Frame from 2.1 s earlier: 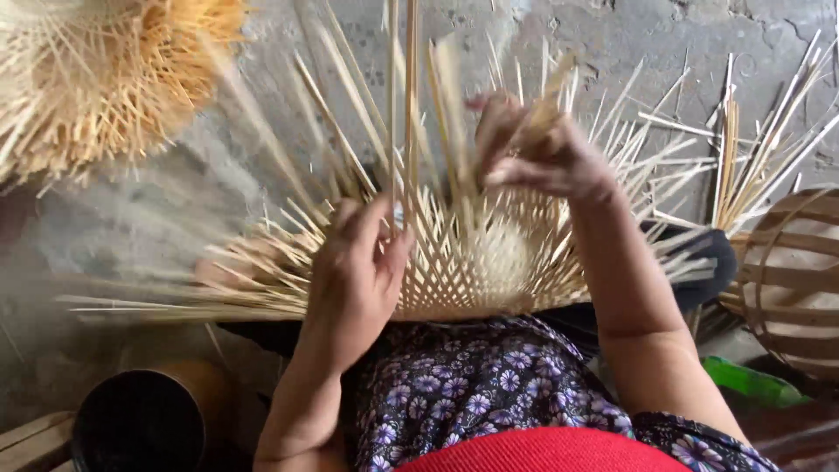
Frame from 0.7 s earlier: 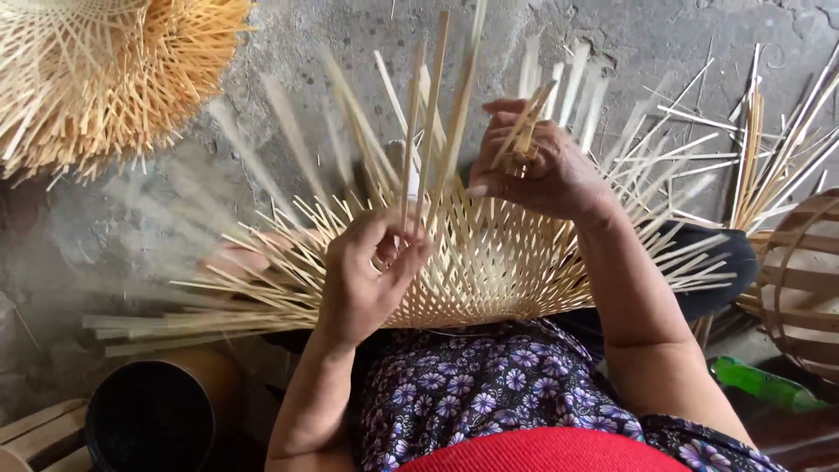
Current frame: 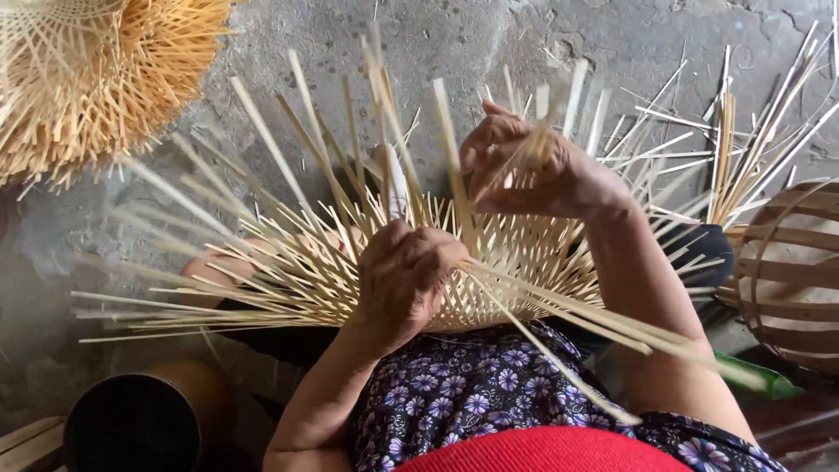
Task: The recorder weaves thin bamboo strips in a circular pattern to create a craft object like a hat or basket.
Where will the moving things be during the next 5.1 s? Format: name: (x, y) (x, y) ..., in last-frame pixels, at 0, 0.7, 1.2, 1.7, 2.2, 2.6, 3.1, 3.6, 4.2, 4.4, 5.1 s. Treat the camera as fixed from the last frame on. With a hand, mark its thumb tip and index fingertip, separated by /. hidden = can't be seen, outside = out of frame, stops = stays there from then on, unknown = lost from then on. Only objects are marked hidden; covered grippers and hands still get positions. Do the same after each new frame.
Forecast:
left hand: (461, 252)/(460, 254) (464, 243)/(448, 232) (448, 254)/(424, 238) (454, 243)/(446, 233) (446, 212)/(432, 222) (450, 251)/(454, 247) (463, 252)/(466, 258) (448, 229)/(429, 223) (446, 233)/(433, 233) (446, 234)/(430, 230) (455, 283)/(430, 254)
right hand: (485, 217)/(473, 189) (471, 226)/(469, 219) (493, 190)/(495, 184) (483, 159)/(477, 146) (467, 184)/(479, 179) (473, 207)/(460, 151) (469, 215)/(494, 201) (461, 217)/(467, 203) (457, 220)/(461, 209) (466, 206)/(469, 189) (480, 167)/(492, 166)

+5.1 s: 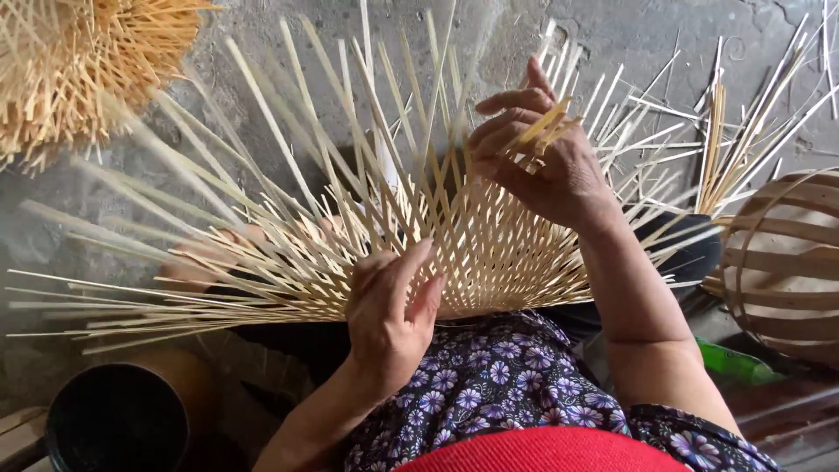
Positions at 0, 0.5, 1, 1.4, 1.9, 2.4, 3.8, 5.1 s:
partly woven bamboo piece with long loose strips: (461, 256) (455, 256) (456, 261) (469, 261) (463, 268) (469, 264) (458, 261) (441, 269)
left hand: (449, 276)/(424, 245) (416, 252)/(396, 228) (430, 233)/(404, 194) (456, 241)/(456, 244) (455, 232)/(441, 226) (450, 240)/(450, 238) (422, 270)/(416, 267) (408, 244)/(397, 223)
right hand: (477, 155)/(488, 155) (478, 166)/(485, 164) (466, 182)/(471, 179) (472, 184)/(474, 165) (480, 221)/(482, 212) (464, 186)/(463, 168) (469, 185)/(481, 181) (470, 180)/(480, 170)

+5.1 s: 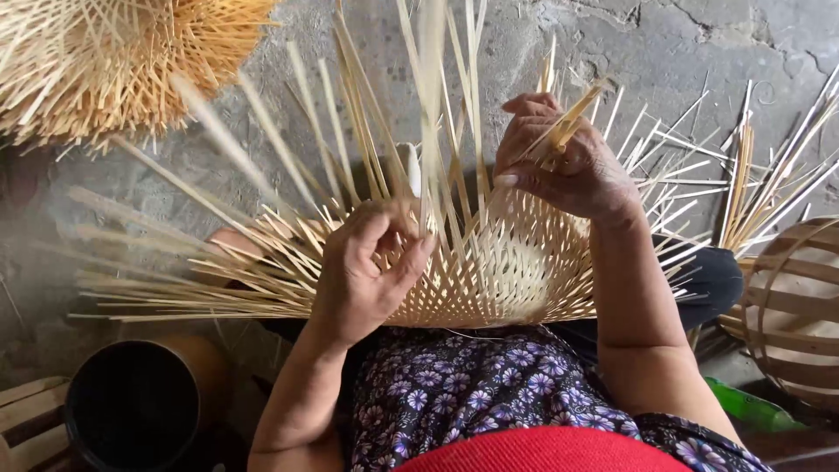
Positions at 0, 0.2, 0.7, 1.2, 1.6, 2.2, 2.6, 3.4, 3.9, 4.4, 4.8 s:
partly woven bamboo piece with long loose strips: (461, 266) (462, 269) (473, 267) (485, 270) (482, 272) (484, 265) (492, 257) (461, 260) (456, 257) (470, 256) (480, 257)
left hand: (432, 240)/(423, 220) (432, 225)/(425, 195) (454, 244)/(450, 249) (467, 238)/(471, 242) (480, 240)/(473, 233) (455, 252)/(458, 233) (465, 250)/(475, 233) (443, 268)/(425, 223) (434, 252)/(400, 202) (443, 252)/(441, 250) (461, 245)/(459, 250)
right hand: (496, 184)/(505, 176) (484, 193)/(495, 184) (484, 170)/(487, 170) (492, 188)/(499, 173) (489, 200)/(499, 196) (499, 182)/(514, 186) (529, 172)/(544, 159) (485, 172)/(494, 158) (493, 169)/(498, 137) (483, 183)/(492, 154) (475, 186)/(487, 177)

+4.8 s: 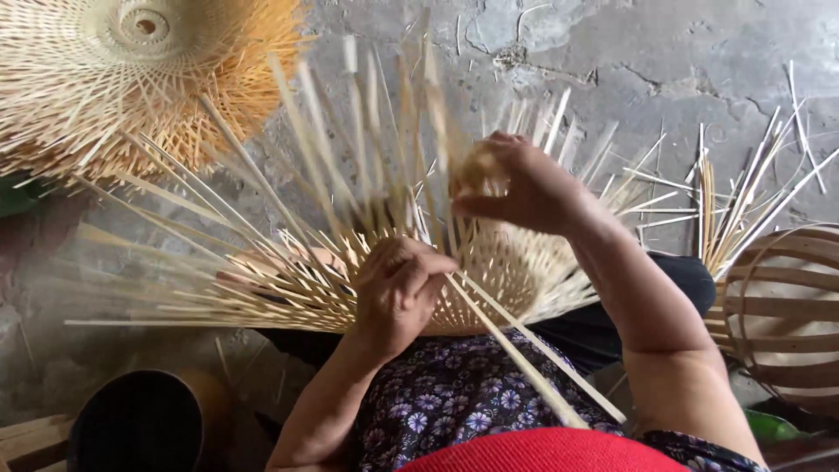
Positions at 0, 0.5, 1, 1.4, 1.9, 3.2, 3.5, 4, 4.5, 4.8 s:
partly woven bamboo piece with long loose strips: (465, 273) (464, 270) (460, 271) (463, 271) (463, 273) (462, 272) (465, 271) (464, 269) (447, 272) (445, 266)
left hand: (447, 262)/(444, 265) (452, 261)/(444, 263) (447, 252)/(442, 259) (450, 258)/(444, 259) (432, 252)/(423, 253) (447, 243)/(440, 246) (445, 236)/(439, 236) (443, 233)/(436, 228) (412, 267)/(406, 257) (405, 242)/(384, 201)
right hand: (457, 207)/(467, 199) (469, 195)/(491, 178) (454, 213)/(462, 187) (446, 221)/(456, 208) (492, 171)/(496, 155) (463, 195)/(467, 171) (469, 192)/(464, 155) (466, 165)/(485, 172) (533, 169)/(556, 167) (492, 177)/(506, 180)

